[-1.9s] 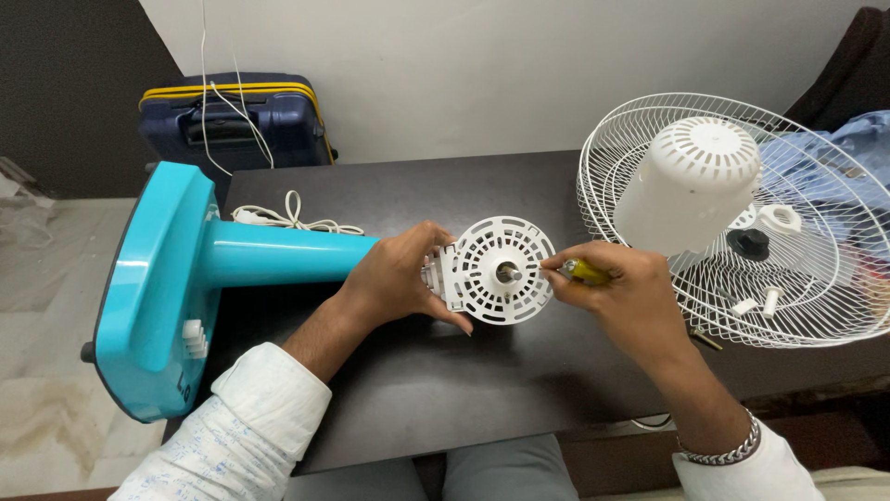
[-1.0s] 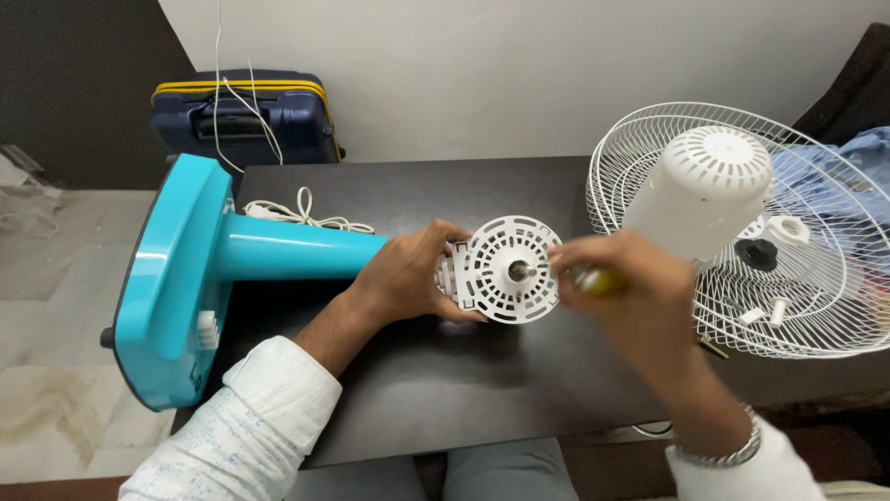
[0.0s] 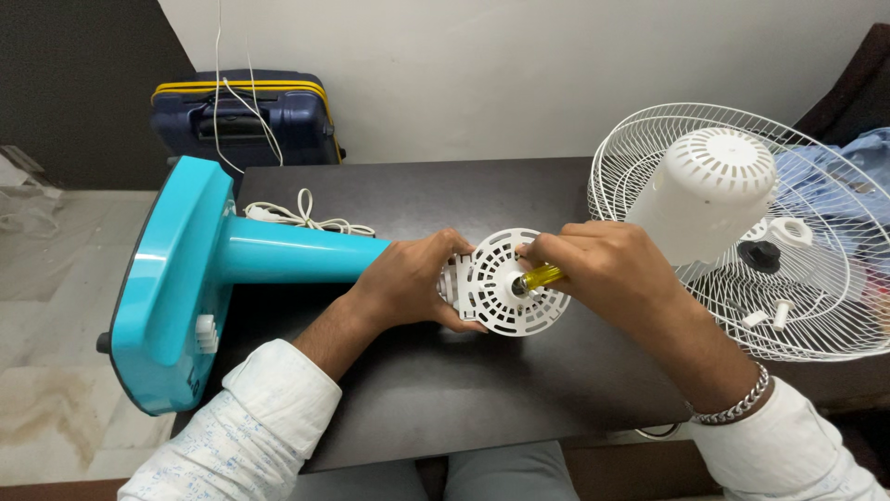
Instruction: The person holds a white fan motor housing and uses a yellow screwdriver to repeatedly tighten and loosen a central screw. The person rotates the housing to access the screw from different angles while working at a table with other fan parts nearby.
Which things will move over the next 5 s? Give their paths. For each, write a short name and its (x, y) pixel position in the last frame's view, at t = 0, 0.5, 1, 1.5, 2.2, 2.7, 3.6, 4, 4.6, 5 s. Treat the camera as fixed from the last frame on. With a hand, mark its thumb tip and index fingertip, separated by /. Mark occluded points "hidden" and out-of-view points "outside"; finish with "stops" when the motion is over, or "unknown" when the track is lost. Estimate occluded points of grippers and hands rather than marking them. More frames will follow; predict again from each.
yellow screwdriver: (540, 277) (533, 276) (528, 272) (526, 270) (637, 202) (618, 280) (595, 275) (594, 274) (581, 268) (583, 272)
right hand: (529, 273)/(535, 254) (531, 274)/(526, 252) (541, 259)/(525, 236) (545, 260)/(516, 239) (601, 203)/(600, 199) (604, 287)/(613, 266) (585, 285)/(597, 264) (584, 282)/(594, 263) (569, 281)/(575, 257) (571, 280)/(580, 255)

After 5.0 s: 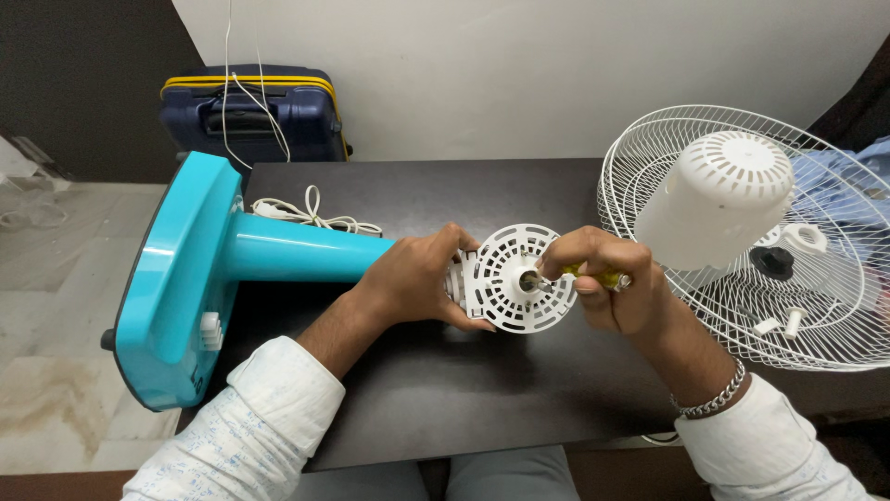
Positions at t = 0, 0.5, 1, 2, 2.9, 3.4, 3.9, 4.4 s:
yellow screwdriver: (592, 274) (590, 262) (587, 253) (585, 246) (579, 240) (576, 240) (564, 253) (562, 285)
right hand: (580, 283)/(590, 257) (582, 271)/(588, 245) (580, 260)/(586, 235) (571, 250)/(592, 227) (588, 235)/(603, 221) (565, 251)/(584, 207) (558, 273)/(579, 233) (556, 309)/(560, 294)

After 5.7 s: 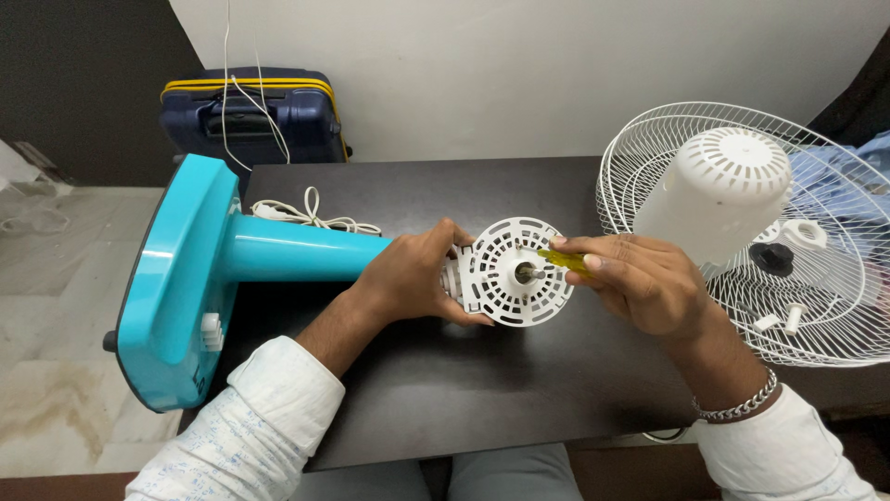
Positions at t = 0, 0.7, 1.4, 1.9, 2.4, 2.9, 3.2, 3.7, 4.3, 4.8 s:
yellow screwdriver: (563, 260) (563, 261) (552, 257) (578, 245) (579, 244) (680, 213) (570, 243) (544, 244) (613, 243) (634, 317)
right hand: (564, 276)/(585, 252) (565, 276)/(584, 251) (555, 273)/(564, 244) (575, 256)/(596, 215) (572, 254)/(598, 216) (649, 209)/(656, 166) (552, 257)/(525, 235) (544, 249)/(517, 240) (587, 240)/(573, 210) (579, 299)/(588, 279)

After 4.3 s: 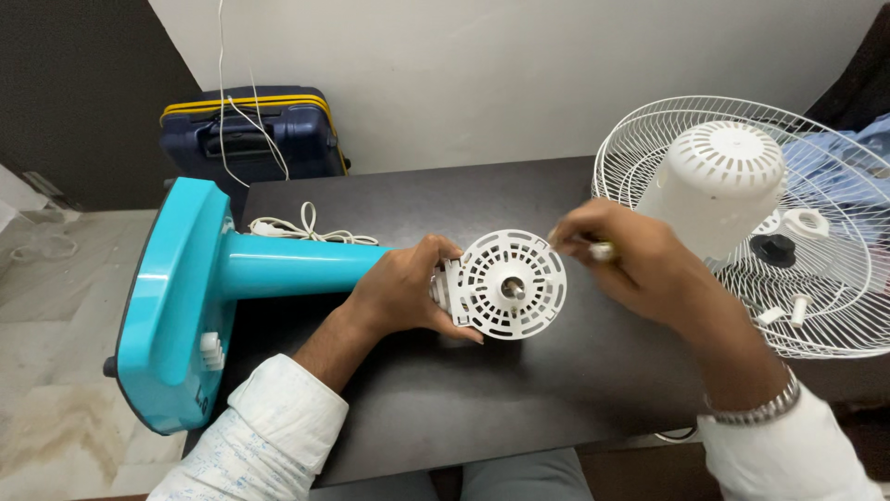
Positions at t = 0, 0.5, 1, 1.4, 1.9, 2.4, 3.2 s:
yellow screwdriver: (599, 252) (625, 325) (588, 254) (526, 259) (511, 269) (511, 257) (504, 255)
right hand: (574, 250)/(558, 221) (569, 308)/(578, 288) (543, 265)/(537, 246) (512, 280)/(492, 283) (508, 282)/(487, 286) (513, 270)/(479, 278) (502, 272)/(480, 279)

